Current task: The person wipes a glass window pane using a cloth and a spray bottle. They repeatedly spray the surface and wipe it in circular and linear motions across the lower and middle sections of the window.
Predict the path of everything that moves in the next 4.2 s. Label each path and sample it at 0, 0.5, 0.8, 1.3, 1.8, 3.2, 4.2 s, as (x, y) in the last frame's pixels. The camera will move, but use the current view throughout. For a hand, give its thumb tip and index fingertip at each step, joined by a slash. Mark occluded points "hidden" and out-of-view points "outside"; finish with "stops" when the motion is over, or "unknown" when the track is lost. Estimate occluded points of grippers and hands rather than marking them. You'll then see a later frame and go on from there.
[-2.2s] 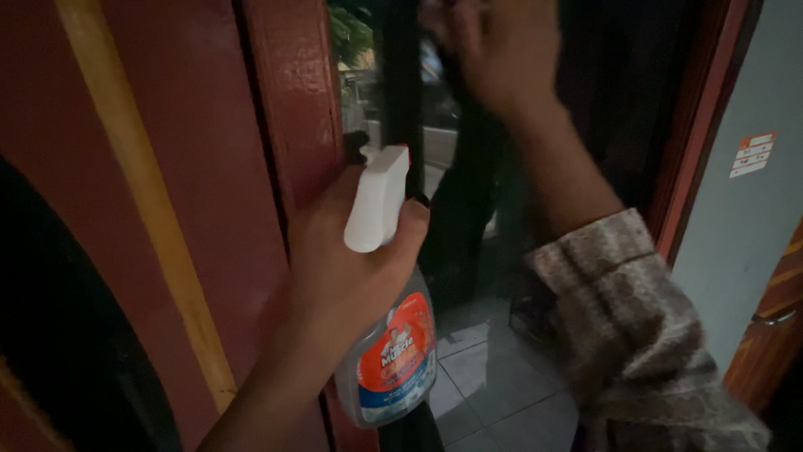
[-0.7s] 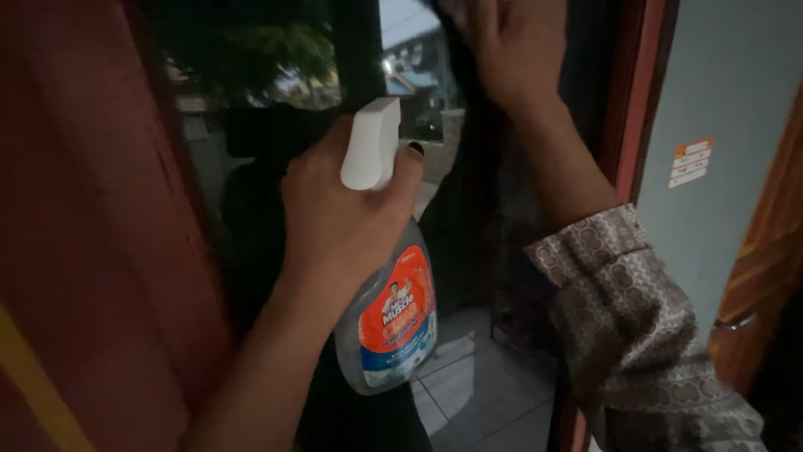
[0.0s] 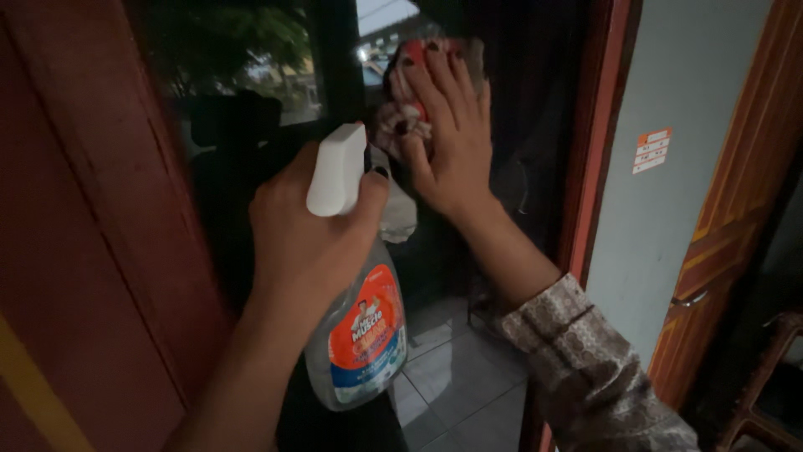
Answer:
clear spray bottle with white trigger and orange label: (358, 291) (378, 316) (393, 328) (364, 367) (336, 393) (404, 409) (456, 424)
red and grey patterned cloth: (424, 90) (502, 26) (521, 99) (400, 77) (331, 105) (482, 219) (563, 91)
left hand: (373, 174)/(358, 142) (400, 212)/(382, 207) (411, 227)/(396, 215) (379, 271)/(363, 268) (352, 315)/(340, 280) (412, 344)/(397, 319) (478, 358)/(463, 338)
right hand: (414, 126)/(419, 69) (501, 38)/outside (508, 120)/(527, 71) (386, 110)/(399, 53) (329, 147)/(317, 96) (475, 242)/(490, 204) (557, 106)/(575, 71)

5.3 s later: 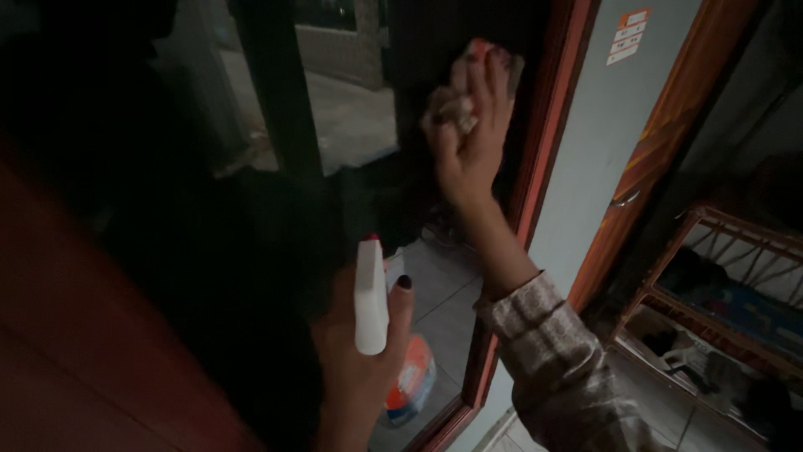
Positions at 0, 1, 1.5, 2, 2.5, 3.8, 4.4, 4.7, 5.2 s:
clear spray bottle with white trigger and orange label: (391, 349) (351, 386) (341, 397) (328, 407) (335, 411) (350, 433) (361, 439) outside (359, 440)
red and grey patterned cloth: (472, 88) (429, 116) (420, 206) (373, 125) (401, 209) (384, 280) (455, 212) (413, 293) (386, 176)
left hand: (403, 290)/(375, 264) (360, 337)/(341, 318) (356, 350)/(325, 320) (345, 356)/(313, 322) (356, 358)/(305, 309) (366, 375)/(322, 329) (381, 389)/(341, 341) (367, 394)/(324, 353) (376, 385)/(334, 340)
right hand: (451, 124)/(472, 72) (413, 143)/(436, 94) (405, 223)/(420, 186) (361, 155)/(377, 106) (384, 228)/(396, 184) (372, 309)/(367, 283) (445, 228)/(459, 195) (409, 299)/(421, 271) (371, 212)/(372, 174)

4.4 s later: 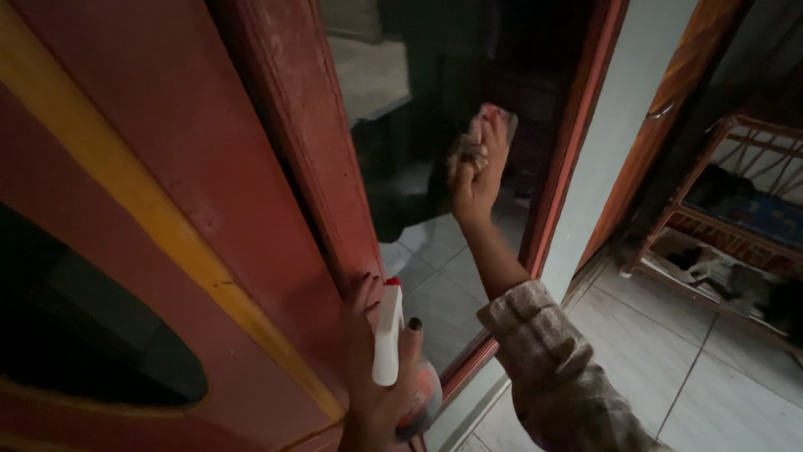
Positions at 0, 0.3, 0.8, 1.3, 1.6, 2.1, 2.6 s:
clear spray bottle with white trigger and orange label: (398, 369) (387, 381) (396, 370) (415, 364) (438, 359) (464, 345) (474, 330)
red and grey patterned cloth: (479, 143) (438, 231) (404, 107) (430, 237) (448, 209) (547, 146) (509, 199)
left hand: (413, 324)/(370, 281) (400, 329)/(355, 293) (409, 321)/(363, 281) (428, 318)/(383, 276) (456, 315)/(417, 271) (486, 308)/(445, 262) (494, 294)/(455, 247)
right hand: (469, 161)/(483, 124) (434, 238)/(445, 208) (390, 149)/(389, 105) (418, 261)/(419, 239) (441, 232)/(444, 201) (535, 159)/(559, 127) (497, 216)/(511, 183)

